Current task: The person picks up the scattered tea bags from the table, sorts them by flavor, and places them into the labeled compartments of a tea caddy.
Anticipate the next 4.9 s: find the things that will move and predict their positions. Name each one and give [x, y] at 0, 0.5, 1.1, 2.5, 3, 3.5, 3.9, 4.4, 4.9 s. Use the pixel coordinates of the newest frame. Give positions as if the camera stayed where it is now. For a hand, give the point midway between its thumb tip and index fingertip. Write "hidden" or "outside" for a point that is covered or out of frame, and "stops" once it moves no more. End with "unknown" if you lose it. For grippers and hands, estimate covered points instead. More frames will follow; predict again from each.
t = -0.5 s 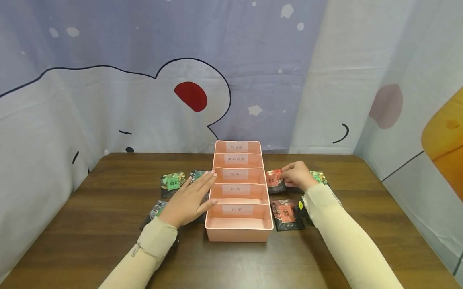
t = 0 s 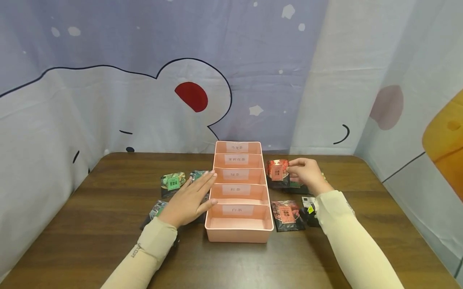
red and black tea bag: [279, 173] [281, 165] [272, 158] [241, 199] [245, 202] [249, 202] stops
right hand: [284, 166] [289, 163] [283, 157] [250, 197] [249, 199] [255, 193] [271, 184] [280, 198] [284, 204]

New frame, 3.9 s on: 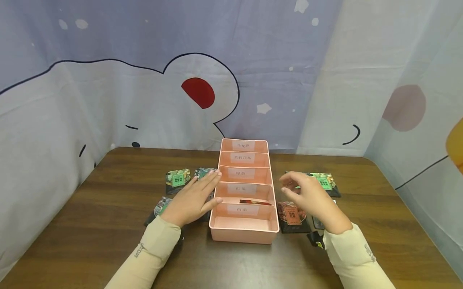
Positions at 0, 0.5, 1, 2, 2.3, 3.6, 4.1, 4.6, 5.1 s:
red and black tea bag: [293, 217] [293, 217] [293, 217] [291, 215] [290, 214] [288, 187] [293, 177] [292, 169] [283, 172]
right hand: [277, 185] [286, 199] [290, 205] [292, 213] [289, 210] [293, 183] [301, 171] [300, 165] [293, 167]

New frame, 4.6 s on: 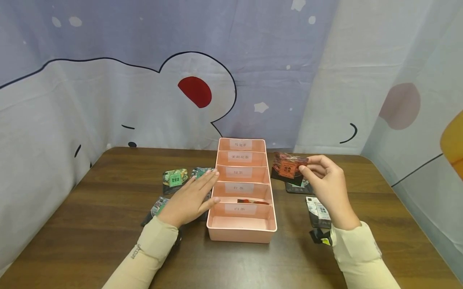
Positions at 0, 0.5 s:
red and black tea bag: [289, 169] [279, 171]

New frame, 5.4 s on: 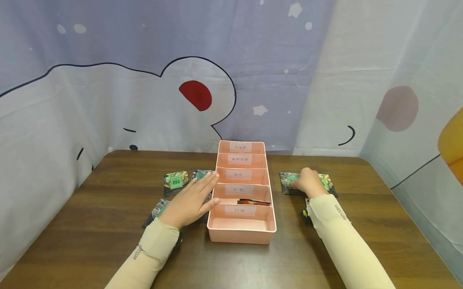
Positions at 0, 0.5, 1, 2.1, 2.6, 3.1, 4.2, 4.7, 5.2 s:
dark green tea bag: [292, 183] [292, 184] [290, 184] [285, 174] [285, 169] [284, 161] [259, 168] [257, 174] [257, 180]
right hand: [291, 182] [292, 182] [296, 183] [291, 170] [292, 165] [291, 158] [268, 165] [265, 172] [262, 181]

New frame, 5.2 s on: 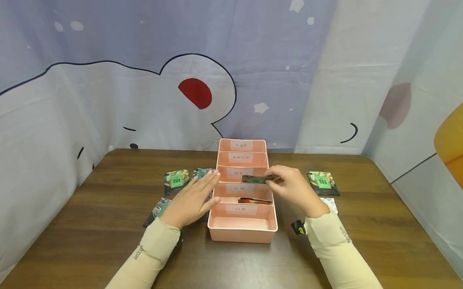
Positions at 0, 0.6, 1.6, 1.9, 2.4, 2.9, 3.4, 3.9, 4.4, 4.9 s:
right hand: [263, 179] [260, 181] [265, 178] [277, 171] [303, 164] [321, 166] [325, 176] [324, 181] [327, 182] [325, 178]

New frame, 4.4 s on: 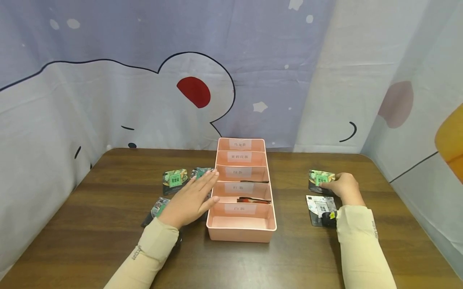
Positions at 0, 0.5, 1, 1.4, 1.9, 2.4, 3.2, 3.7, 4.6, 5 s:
green and yellow tea bag: [321, 181] [319, 180] [313, 176] [307, 168] [303, 161] [291, 154] [279, 139] [266, 135] [253, 142] [252, 145]
right hand: [326, 181] [324, 177] [319, 172] [314, 169] [311, 162] [299, 153] [288, 139] [276, 134] [263, 141] [262, 146]

